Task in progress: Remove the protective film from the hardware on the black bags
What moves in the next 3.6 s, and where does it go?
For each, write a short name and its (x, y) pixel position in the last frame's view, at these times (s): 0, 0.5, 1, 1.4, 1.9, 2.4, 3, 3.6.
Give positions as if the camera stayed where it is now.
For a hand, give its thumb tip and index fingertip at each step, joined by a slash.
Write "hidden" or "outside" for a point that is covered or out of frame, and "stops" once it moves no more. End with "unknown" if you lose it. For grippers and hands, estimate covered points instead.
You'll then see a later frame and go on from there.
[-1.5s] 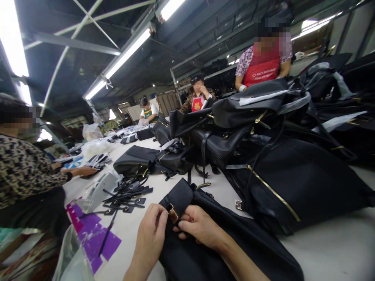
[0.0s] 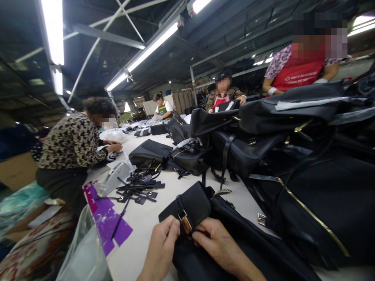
black bag with gold-buckled flap: (224, 239) (224, 241) (226, 247) (226, 249) stops
left hand: (179, 219)/(178, 235) (187, 221)/(177, 225) (191, 226)/(180, 229) (192, 232)/(180, 229) (191, 235)/(181, 230) (193, 237)/(182, 229) stops
right hand: (194, 235)/(192, 242) (195, 242)/(190, 245) (190, 221)/(189, 238) (190, 223)/(187, 238) stops

